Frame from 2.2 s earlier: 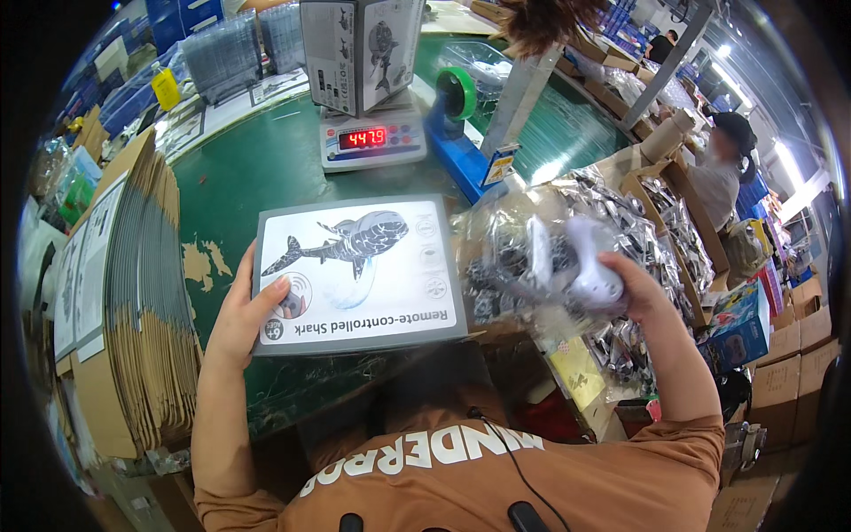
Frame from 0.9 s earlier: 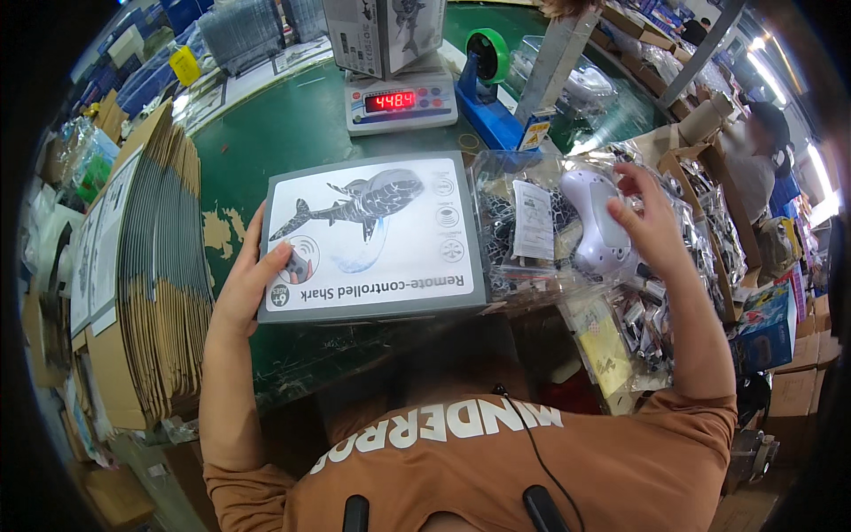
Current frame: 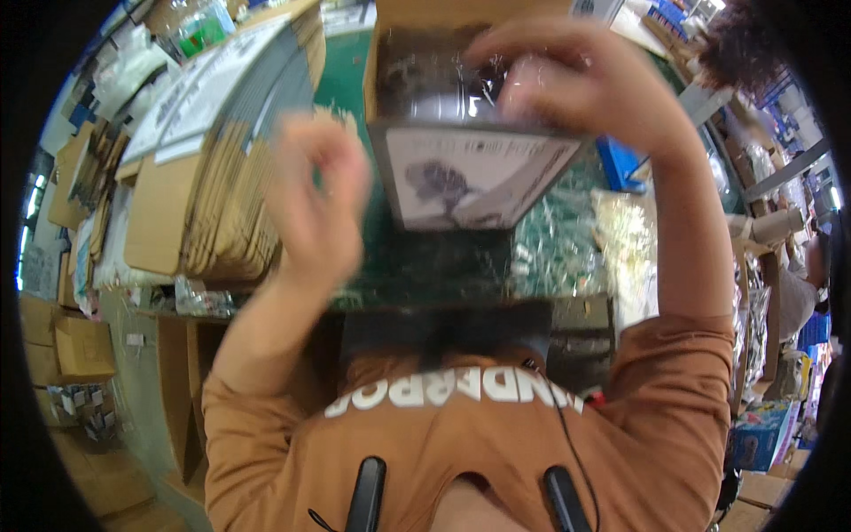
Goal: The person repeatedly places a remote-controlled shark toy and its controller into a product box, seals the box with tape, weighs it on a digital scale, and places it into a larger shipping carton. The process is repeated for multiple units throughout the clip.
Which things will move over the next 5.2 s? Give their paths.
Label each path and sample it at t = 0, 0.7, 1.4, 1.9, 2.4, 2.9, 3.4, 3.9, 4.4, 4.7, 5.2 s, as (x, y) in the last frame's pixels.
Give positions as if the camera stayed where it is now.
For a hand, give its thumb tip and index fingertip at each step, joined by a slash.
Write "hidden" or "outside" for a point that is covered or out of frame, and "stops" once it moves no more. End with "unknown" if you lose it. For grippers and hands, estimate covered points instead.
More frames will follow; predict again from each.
grey and white shark toy box: (596, 9) (596, 9) (596, 9) (596, 9) (596, 9) (596, 9) (596, 9) (596, 9) outside (294, 122) (197, 388)
grey and white shark toy box: (472, 140) (491, 133) (480, 140) (495, 143) (494, 138) (493, 134) (497, 136) (545, 169) (620, 118) outside (563, 7)
left hand: (348, 162)/(345, 153) (381, 59)/(397, 35) (438, 158)/(482, 55) (467, 174)/(542, 126) (465, 182)/(532, 130) (500, 176)/(567, 84) (501, 178)/(522, 106) outside unknown
right hand: (493, 112)/(480, 12) (562, 77)/(551, 47) (520, 176)/(487, 48) (653, 135)/(645, 150) (672, 190)/(662, 197) (559, 128)/(574, 107) (515, 183)/(562, 184) (610, 202)/(602, 132) (699, 161)/(684, 140) outside/(640, 3) (322, 288)/(308, 242)

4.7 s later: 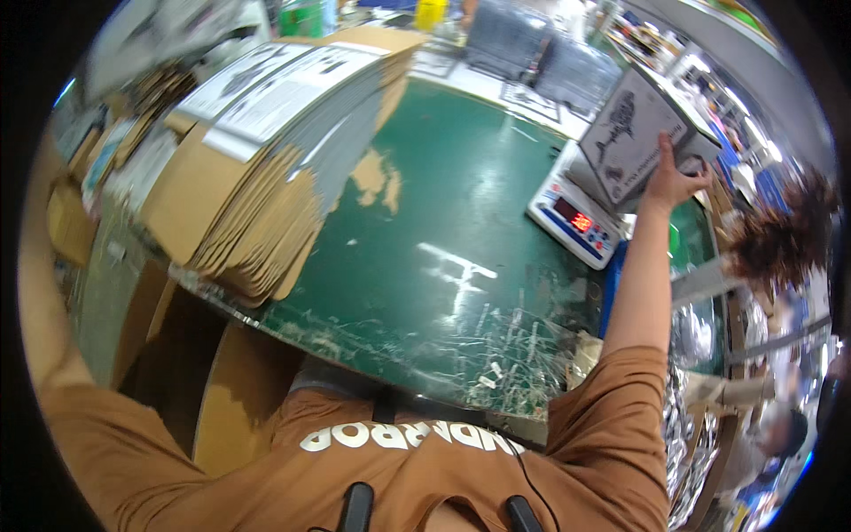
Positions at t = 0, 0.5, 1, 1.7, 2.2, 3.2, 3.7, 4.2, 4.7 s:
grey and white shark toy box: (374, 165) (155, 340) (243, 375) (216, 356) hidden hidden hidden hidden hidden
grey and white shark toy box: (273, 86) (273, 86) (273, 86) (273, 86) (273, 86) (461, 259) (457, 311) (538, 292) (544, 277)
right hand: (657, 137)/(701, 162) (311, 343)/(313, 296) (271, 394)/(265, 391) (255, 381)/(242, 378) (206, 393)/(187, 372) (543, 243)/(548, 238) (556, 305)/(543, 308) (667, 243)/(632, 201) (649, 257)/(642, 232)

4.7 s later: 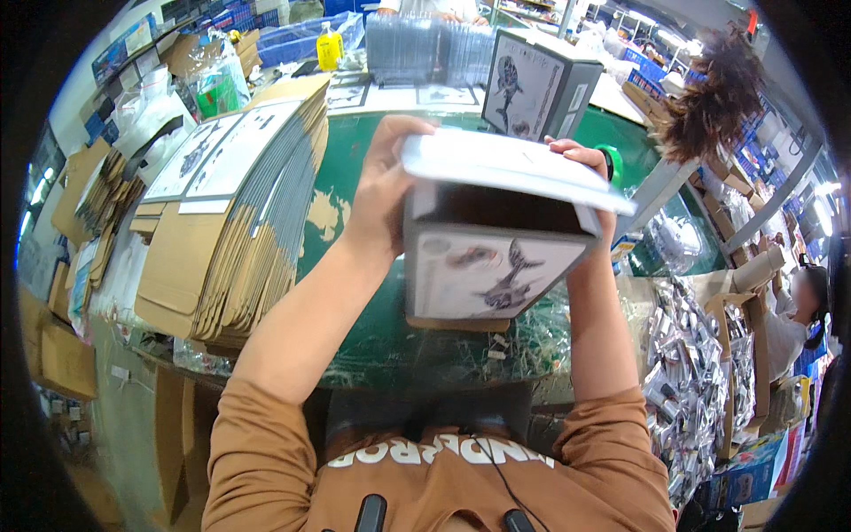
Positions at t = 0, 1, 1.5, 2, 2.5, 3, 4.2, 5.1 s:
grey and white shark toy box: (499, 233) (499, 249) (517, 232) (498, 226) (486, 224) (413, 214) (396, 279) (461, 281)
clear tray with toy shark and controller: hidden hidden (675, 235) (675, 235) (675, 235) (675, 235) (675, 235) (643, 346)
left hand: (434, 171)/(430, 129) (459, 247)/(502, 162) (465, 246)/(525, 200) (494, 246)/(544, 165) (491, 249)/(537, 196) (323, 212)/(327, 142) (328, 278)/(320, 231) (410, 249)/(396, 211)
right hand: (585, 175)/(570, 157) (610, 263)/(561, 161) (651, 219)/(640, 228) (595, 244)/(611, 178) (540, 233)/(572, 235) (517, 247)/(520, 239) (690, 233)/(703, 253) (692, 344)/(678, 345)

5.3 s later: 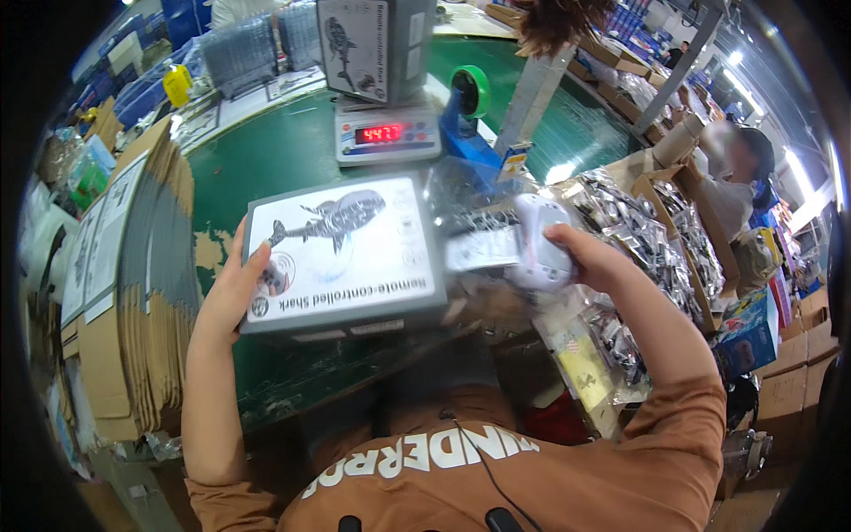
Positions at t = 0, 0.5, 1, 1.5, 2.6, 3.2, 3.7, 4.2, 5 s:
grey and white shark toy box: (342, 257) (333, 242) (316, 229) (335, 246) (342, 253) (356, 233) (358, 204) (349, 210) (355, 214)
clear tray with toy shark and controller: (505, 242) (473, 225) (246, 161) (273, 266) hidden hidden hidden hidden hidden
left hand: (271, 246)/(252, 221) (268, 247)/(240, 219) (347, 391)/(332, 369) (204, 285)/(220, 209) (322, 317)/(329, 199) (342, 319)/(375, 221) (368, 280)/(410, 201) (382, 286)/(402, 184) (283, 43)/(271, 39)
right hand: (546, 228)/(535, 242) (498, 196)/(490, 211) (329, 220)/(306, 127) (428, 111)/(371, 139) (413, 301)/(344, 158) (517, 125)/(518, 144) (539, 166)/(530, 172) (422, 205)/(433, 172) (486, 240)/(433, 129)

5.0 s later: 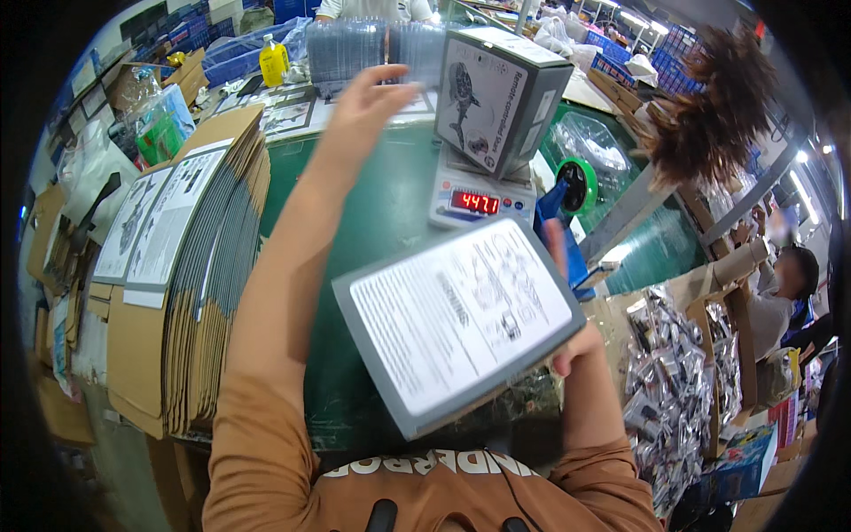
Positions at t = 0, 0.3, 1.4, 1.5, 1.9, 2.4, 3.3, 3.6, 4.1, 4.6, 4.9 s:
grey and white shark toy box: (501, 101) (505, 97) (563, 190) (564, 191) (478, 23) (118, 513) (279, 489) (274, 503) (274, 503) hidden hidden
grey and white shark toy box: (459, 326) (499, 344) (535, 329) (537, 329) (558, 239) (503, 101) (487, 95) stops
grey and white shark toy box: (157, 223) (157, 223) (157, 223) (157, 223) (157, 223) (157, 223) (157, 223) (157, 223) (174, 250) (404, 298) (356, 310)
left hand: (416, 89)/(396, 70) (486, 75)/(415, 40) (515, 260)/(515, 163) (510, 252)/(511, 177) (474, 13)/outside unknown
right hand: (564, 376)/(540, 230) (584, 373)/(580, 278) (623, 335)/(586, 287) (604, 386)/(611, 286) (639, 317)/(639, 237) (532, 87)/(565, 78) (561, 255)/(582, 212) (379, 283)/(390, 262) (224, 278)/(231, 261) (471, 225)/(465, 220) (462, 250)/(454, 247)

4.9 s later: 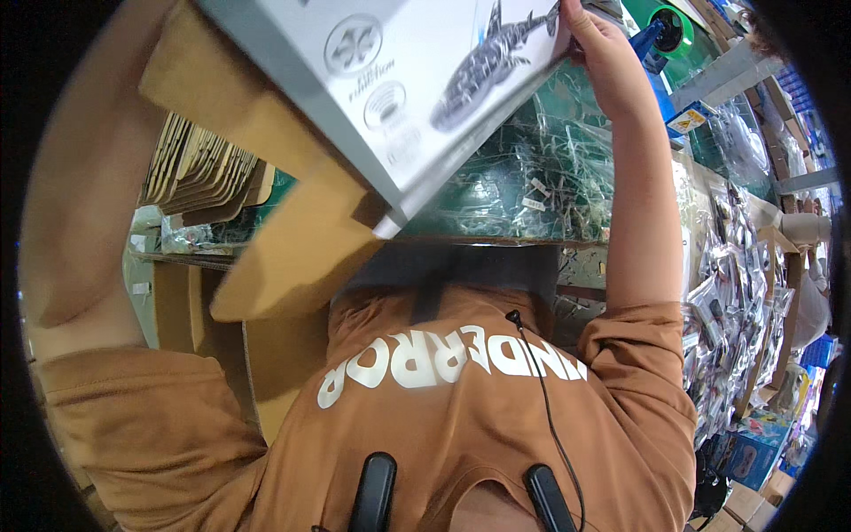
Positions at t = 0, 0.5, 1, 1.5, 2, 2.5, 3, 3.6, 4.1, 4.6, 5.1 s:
grey and white shark toy box: (412, 93) (428, 103) (543, 58) (538, 34) (536, 38) (533, 34) (534, 23) (552, 21) (527, 14) (542, 15) (472, 14)
left hand: (492, 43)/(457, 10) outside/(426, 23) (450, 89)/outside outside (463, 0)/outside (453, 4)/outside (485, 1)/outside (517, 4)/outside (534, 18)/outside (541, 21)/outside outside
right hand: (552, 14)/(539, 29) (563, 37)/(520, 49) outside outside (623, 48)/outside (616, 5)/outside (732, 60)/(713, 59) (719, 148)/(713, 154) outside outside/(655, 11) (566, 72)/(571, 86)

